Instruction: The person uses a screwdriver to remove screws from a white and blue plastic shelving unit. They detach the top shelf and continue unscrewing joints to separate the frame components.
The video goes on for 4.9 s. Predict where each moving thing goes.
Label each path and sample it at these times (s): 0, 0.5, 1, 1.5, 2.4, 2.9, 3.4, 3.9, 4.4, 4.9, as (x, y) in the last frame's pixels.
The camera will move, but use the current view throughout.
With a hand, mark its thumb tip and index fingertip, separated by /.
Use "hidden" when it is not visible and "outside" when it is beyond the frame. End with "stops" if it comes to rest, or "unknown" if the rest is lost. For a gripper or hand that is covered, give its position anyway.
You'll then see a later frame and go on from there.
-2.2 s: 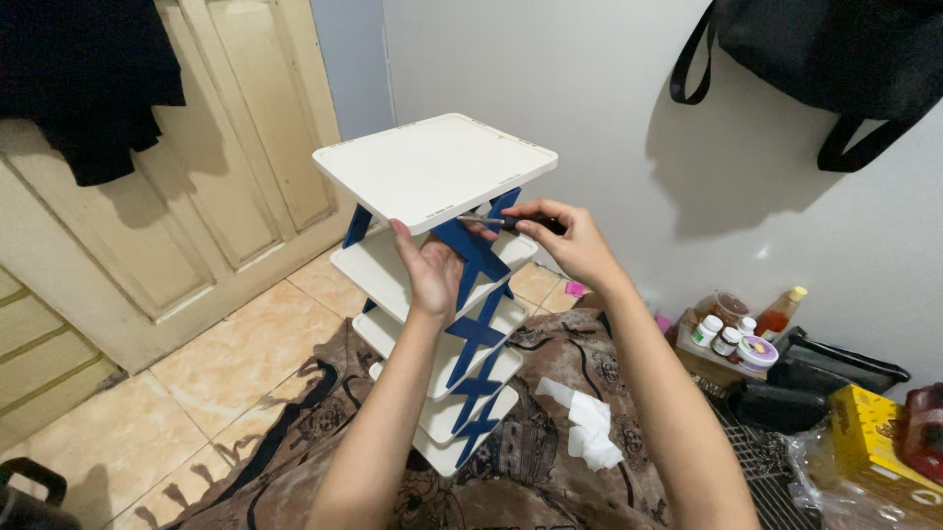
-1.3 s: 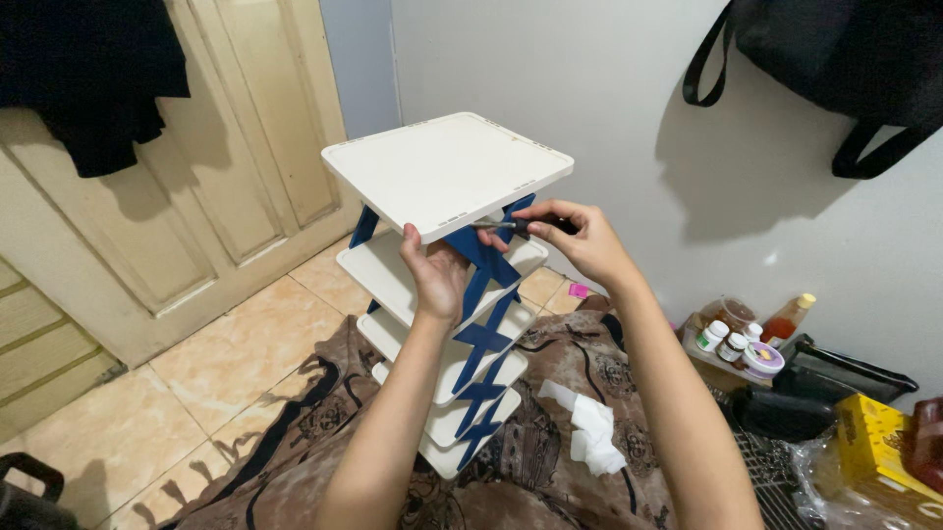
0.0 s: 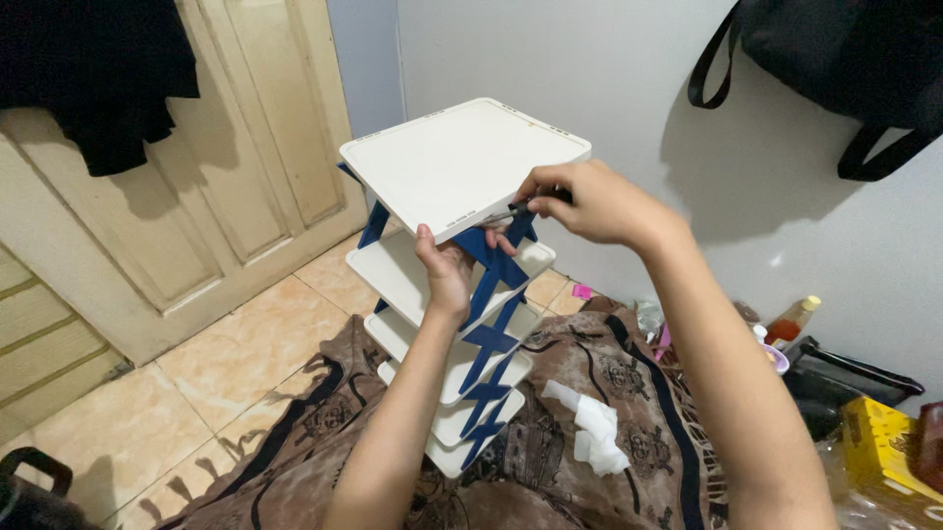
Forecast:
black-handled screwdriver: (528, 206) (548, 268) (507, 244) (504, 243) (511, 248) (517, 248) (518, 244) (519, 249) (545, 233) (518, 217)
left hand: (414, 225)/(487, 247) (408, 225)/(482, 245) (391, 222)/(462, 216) (387, 216)/(462, 221) (387, 225)/(478, 238) (412, 251)/(402, 240) (450, 247)/(457, 209) (457, 243)/(452, 214) (450, 248)/(445, 218) (448, 254)/(439, 219)
right hand: (535, 209)/(526, 202) (551, 278)/(557, 268) (500, 250)/(499, 232) (498, 247)/(499, 240) (502, 252)/(501, 234) (504, 249)/(505, 231) (506, 248)/(504, 231) (508, 253)/(508, 235) (562, 240)/(554, 225) (523, 229)/(511, 211)

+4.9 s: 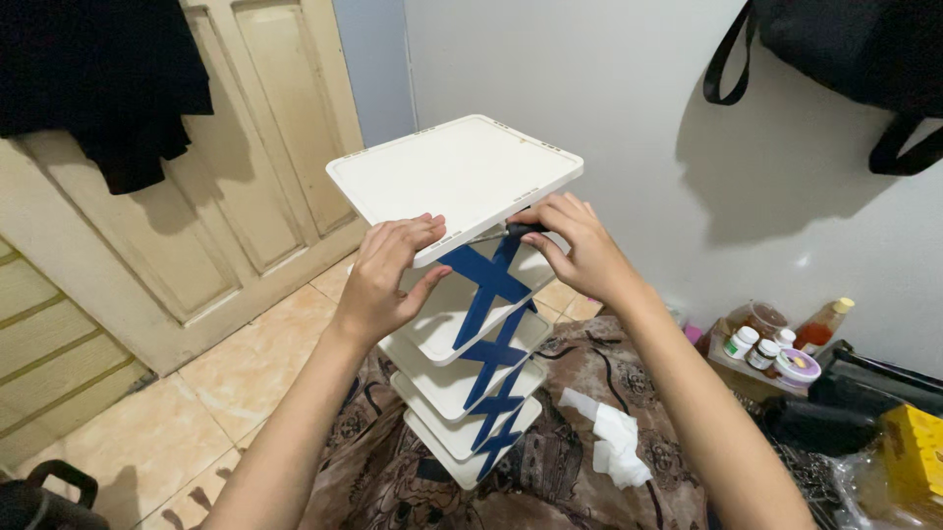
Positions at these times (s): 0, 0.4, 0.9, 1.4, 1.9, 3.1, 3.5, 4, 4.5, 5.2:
black-handled screwdriver: (522, 228) (507, 221) (503, 215) (507, 221) (529, 222) (517, 212) (511, 208) (502, 197) (525, 216) (515, 220)
right hand: (528, 241)/(515, 222) (513, 231)/(485, 205) (503, 225)/(481, 209) (502, 241)/(479, 209) (529, 236)/(506, 202) (499, 233)/(489, 218) (501, 230)/(497, 220) (493, 218)/(492, 214) (501, 244)/(492, 214) (509, 240)/(491, 212)

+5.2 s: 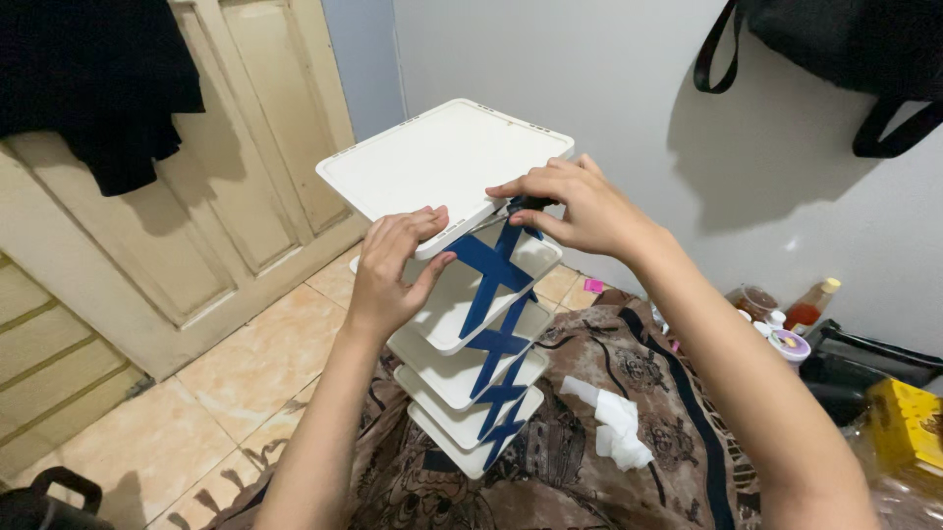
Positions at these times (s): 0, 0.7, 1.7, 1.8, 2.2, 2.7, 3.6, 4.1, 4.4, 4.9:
black-handled screwdriver: (516, 205) (499, 184) (584, 221) (566, 237) (551, 209) (585, 222) (548, 210) (545, 232) (553, 233) (603, 213)
white plastic shelf panel: (445, 166) (433, 158) (437, 157) (437, 157) (430, 174) (437, 160) (437, 160) (437, 160) (435, 154) (364, 52)
white and blue shelving unit: (466, 339) (461, 338) (457, 325) (455, 326) (442, 329) (451, 311) (454, 320) (458, 330) stops
left hand: (455, 254)/(441, 222) (455, 258)/(432, 223) (396, 266)/(370, 233) (411, 284)/(402, 259) (486, 315)/(459, 301) (497, 294)/(475, 257) (504, 298)/(481, 262) (485, 258)/(455, 225) (450, 202)/(440, 164) (306, 55)/(317, 97)
right hand: (511, 225)/(491, 198) (491, 213)/(485, 205) (559, 224)/(579, 234) (544, 239)/(553, 253) (539, 210)/(539, 215) (585, 236)/(586, 214) (551, 227)/(554, 204) (545, 255)/(548, 230) (554, 254)/(554, 228) (579, 220)/(589, 230)

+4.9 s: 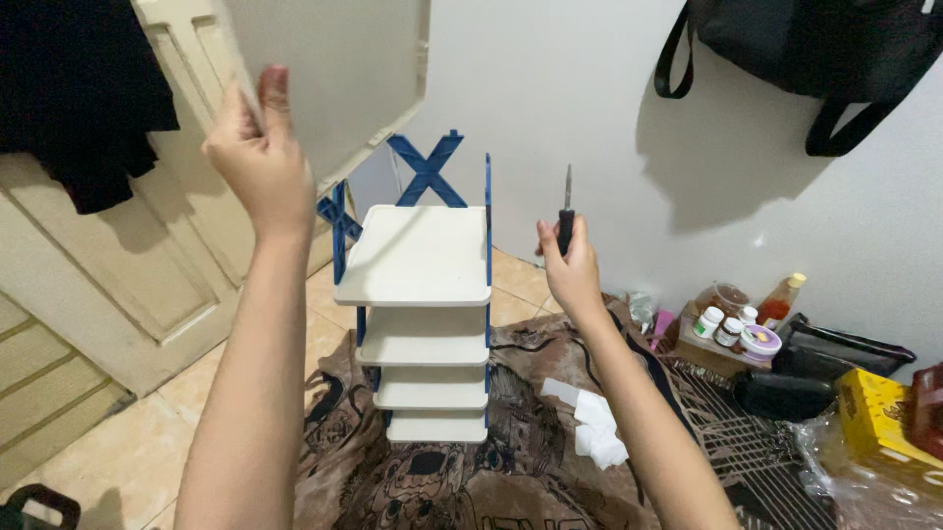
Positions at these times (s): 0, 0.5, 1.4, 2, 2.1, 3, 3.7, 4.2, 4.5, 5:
black-handled screwdriver: (566, 216) (445, 328) (365, 270) (442, 267) (480, 267) (684, 370) (680, 407) (656, 408) (649, 389) (616, 393)
white plastic shelf panel: (332, 74) (354, 258) (324, 316) (326, 328) (325, 329) (601, 358) (595, 372) (606, 363) (608, 367) (606, 372)
left hand: (280, 75)/(292, 113) (298, 300)/(315, 286) (270, 365)/(294, 352) (263, 384)/(284, 366) (259, 388)/(281, 369) (615, 429)/(598, 371) (560, 399)/(550, 387) (577, 404)/(554, 377) (575, 402)/(553, 380) (583, 413)/(568, 386)
right hand: (543, 223)/(554, 233) (454, 333)/(462, 326) (373, 284)/(385, 274) (433, 289)/(446, 287) (461, 295)/(474, 280) (647, 381)/(654, 374) (647, 404)/(669, 403) (631, 405)/(659, 396) (630, 399)/(661, 377) (606, 406)/(629, 387)

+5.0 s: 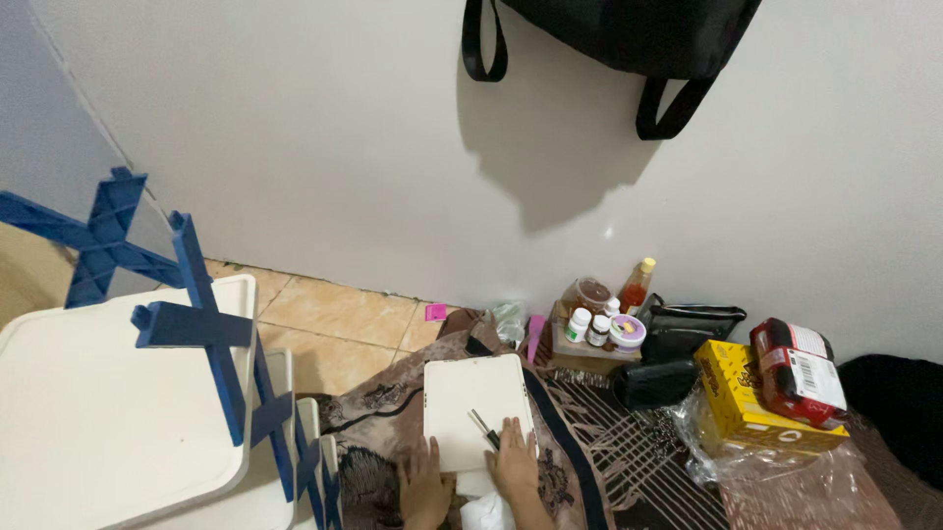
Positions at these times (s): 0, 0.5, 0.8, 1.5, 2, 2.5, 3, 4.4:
black-handled screwdriver: (491, 436) (444, 358) (365, 314) (285, 313) (240, 281) (260, 298) (239, 286) (201, 313)
white plastic shelf panel: (476, 411) outside stops
white and blue shelving unit: (155, 449) (155, 449) (204, 432) (180, 486) outside outside (125, 496) (144, 517)
left hand: (458, 473)/(436, 441) (418, 433)/(398, 383) outside outside outside outside outside outside
right hand: (482, 458)/(503, 424) (425, 375)/(446, 366) (314, 337)/(345, 325) (272, 352)/(292, 327) (197, 326)/(253, 309) (225, 333)/(258, 320) (217, 320)/(232, 310) (193, 342)/(220, 327)

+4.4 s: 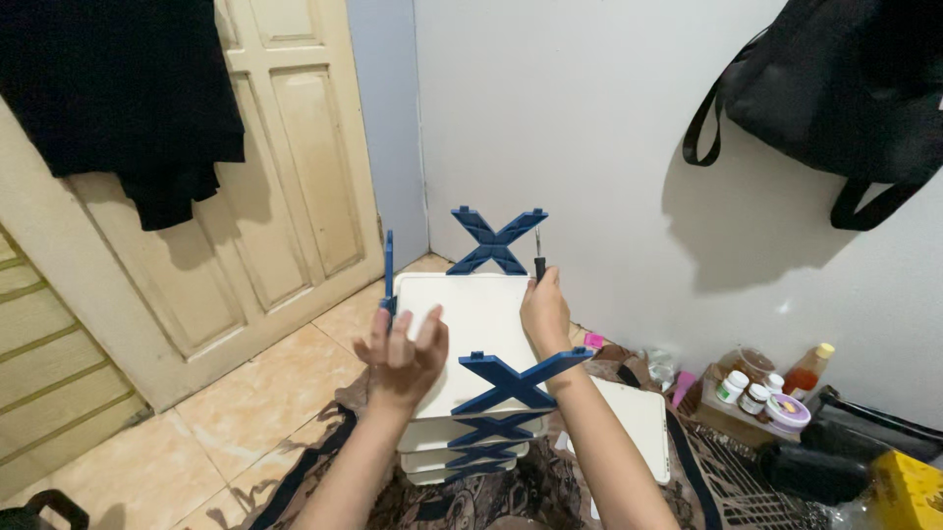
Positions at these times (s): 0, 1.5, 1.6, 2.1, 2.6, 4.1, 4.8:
black-handled screwdriver: (539, 264) (524, 269) (522, 269) (515, 301) (517, 298) (511, 285) (509, 288)
left hand: (431, 312)/(431, 313) (439, 270)/(418, 273) (441, 266)/(418, 266) (478, 257)/(456, 267) stops
right hand: (532, 279)/(544, 276) (521, 281)/(531, 266) (518, 283)/(526, 264) (512, 304)/(512, 288) (516, 304)/(514, 285) (515, 299)/(512, 282) (516, 309)/(514, 290)

